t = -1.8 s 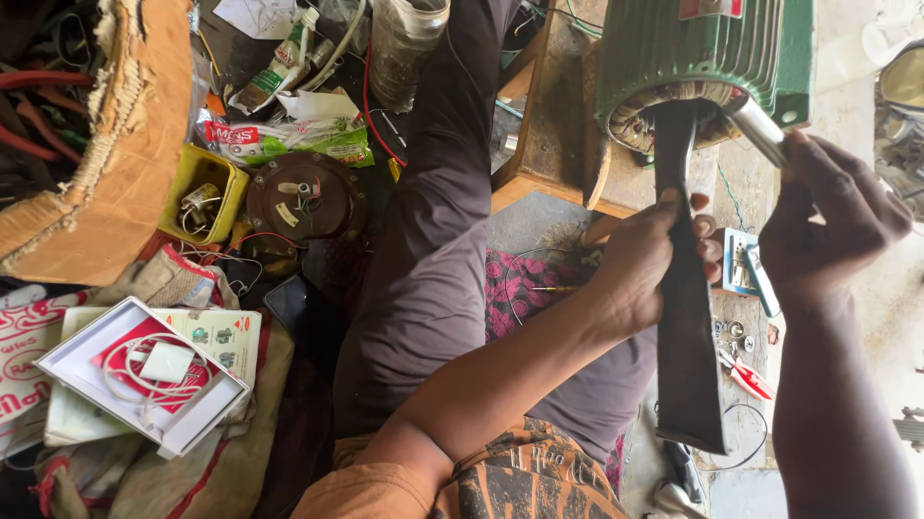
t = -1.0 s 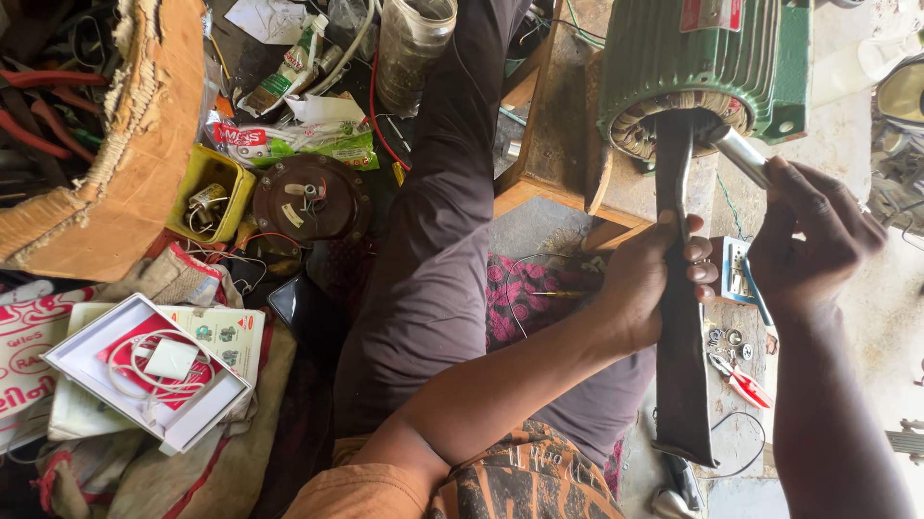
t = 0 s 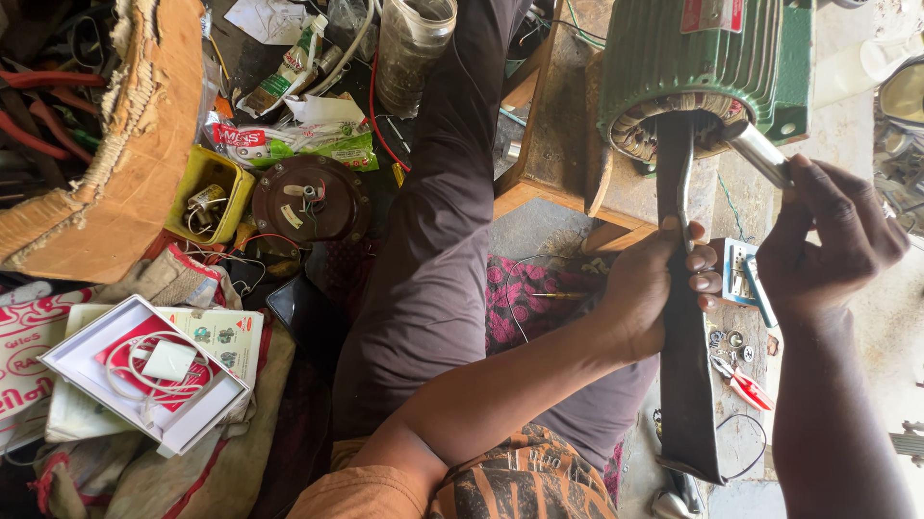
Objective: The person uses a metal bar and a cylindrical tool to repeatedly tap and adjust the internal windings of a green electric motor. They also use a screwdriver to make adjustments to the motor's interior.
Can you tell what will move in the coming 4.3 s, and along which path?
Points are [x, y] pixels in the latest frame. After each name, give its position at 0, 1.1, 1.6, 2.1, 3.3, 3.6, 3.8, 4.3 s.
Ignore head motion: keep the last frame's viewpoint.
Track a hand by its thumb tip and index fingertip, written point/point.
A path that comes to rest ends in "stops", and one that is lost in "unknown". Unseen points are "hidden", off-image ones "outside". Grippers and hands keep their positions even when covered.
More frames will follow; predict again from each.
long flat dark metal bar: [681, 296] [676, 290] [677, 293] [671, 290] [653, 276] [656, 278] stops
left hand: [677, 219]/[700, 232] [673, 210]/[691, 223] [674, 214]/[694, 226] [674, 208]/[694, 220] [660, 196]/[683, 210] [659, 202]/[683, 216] [660, 205]/[682, 217] [659, 197]/[684, 210]
right hand: [809, 189]/[793, 167] [800, 182]/[787, 164] [800, 183]/[786, 169] [809, 187]/[791, 167] [807, 173]/[812, 141] [801, 185]/[810, 149] [802, 183]/[804, 152] [793, 175]/[793, 150]

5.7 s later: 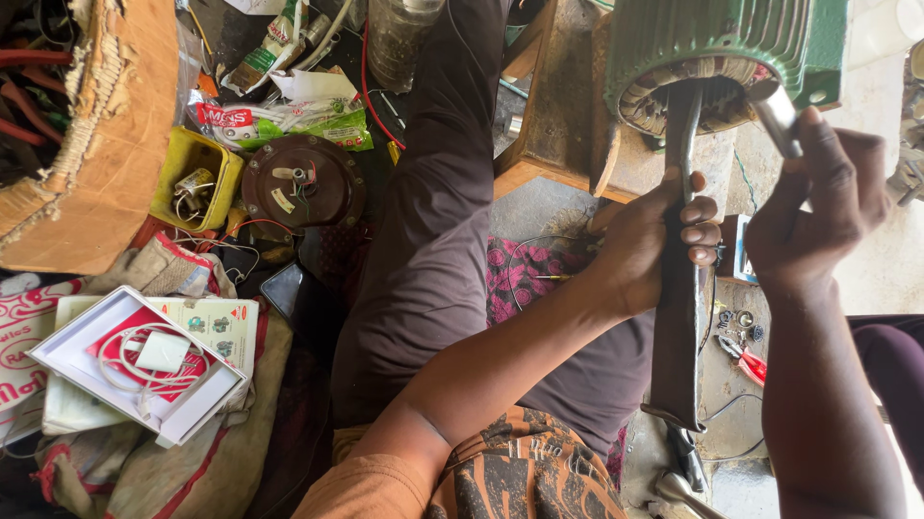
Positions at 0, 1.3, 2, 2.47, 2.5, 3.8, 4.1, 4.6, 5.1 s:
long flat dark metal bar: [677, 255] [689, 272] [690, 268] [684, 266] [681, 267] [687, 277] stops
shiny steel cylindrical rod: [788, 136] [745, 164] [800, 137] [751, 144] [754, 143] [811, 135] [837, 138] [840, 137] [822, 140]
left hand: [675, 171]/[699, 184] [696, 188]/[710, 196] [687, 184]/[708, 200] [681, 180]/[707, 196] [680, 180]/[707, 197] [682, 201]/[711, 218] stops
right hand: [809, 150]/[809, 115] [778, 164]/[751, 143] [825, 162]/[824, 126] [776, 155]/[763, 132] [780, 153]/[769, 131] [834, 145]/[828, 120] [871, 163]/[864, 124] [870, 168]/[865, 128] [855, 173]/[856, 136]

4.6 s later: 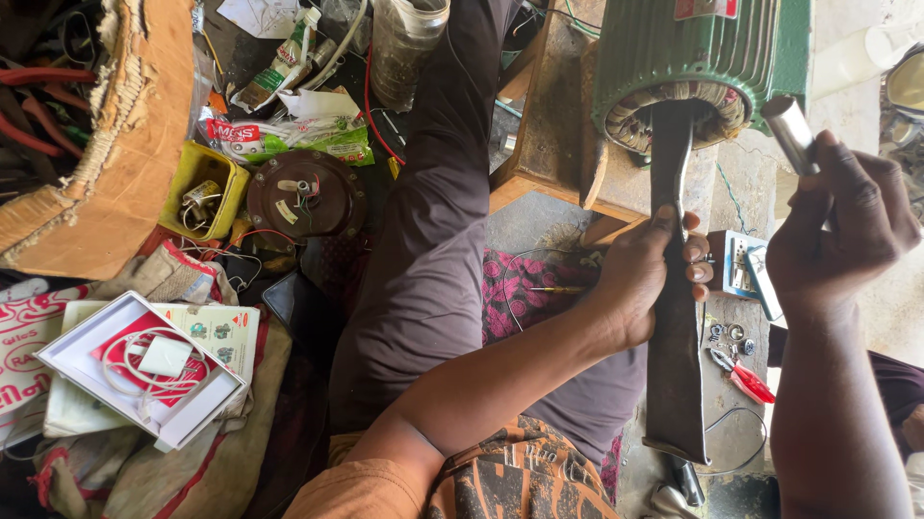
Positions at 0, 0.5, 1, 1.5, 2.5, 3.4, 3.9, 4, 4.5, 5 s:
shiny steel cylindrical rod: [801, 151] [786, 154] [781, 159] [799, 157] [800, 156] [720, 166] [710, 170] [712, 170] [819, 156] [815, 150]
right hand: [830, 179]/[822, 143] [817, 183]/[814, 150] [804, 185]/[802, 155] [814, 183]/[820, 155] [816, 180]/[821, 155] [737, 186]/[725, 148] [734, 194]/[716, 158] [735, 191]/[718, 155] [795, 170]/[795, 153] [831, 173]/[836, 138]

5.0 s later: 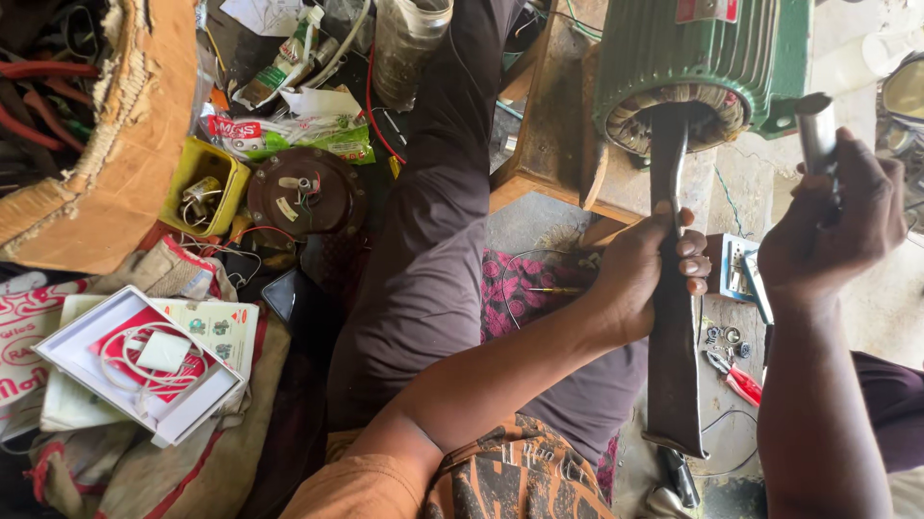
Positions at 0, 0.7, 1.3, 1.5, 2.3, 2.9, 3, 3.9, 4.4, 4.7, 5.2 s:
shiny steel cylindrical rod: [819, 151] [778, 156] [817, 152] [817, 150] [772, 155] [780, 157] [799, 151] [711, 174] [802, 164] [750, 156] [780, 155]
right hand: [833, 174]/[839, 140] [794, 175]/[795, 141] [832, 178]/[847, 135] [829, 182]/[851, 130] [786, 172]/[781, 144] [792, 162]/[784, 164] [812, 166]/[804, 162] [733, 190]/[728, 179] [818, 180]/[825, 151] [764, 176]/[747, 152] [784, 169]/[763, 150]

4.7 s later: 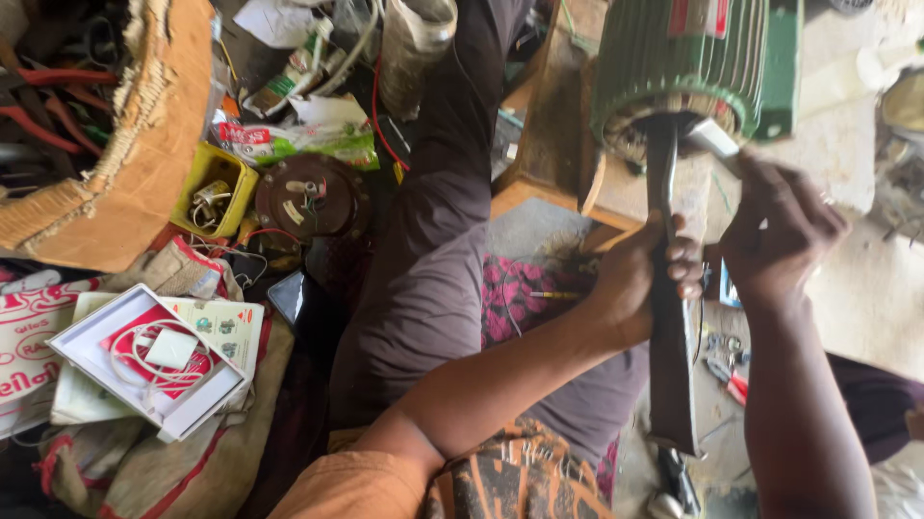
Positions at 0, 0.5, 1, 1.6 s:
shiny steel cylindrical rod: [738, 157] [766, 156] [762, 159] [804, 194]
left hand: [657, 211]/[677, 223] [655, 215]/[672, 222] [666, 213]/[691, 230] [659, 237]/[686, 252]
right hand: [752, 177]/[734, 154] [772, 170]/[750, 151] [774, 169]/[765, 150] [813, 217]/[840, 177]

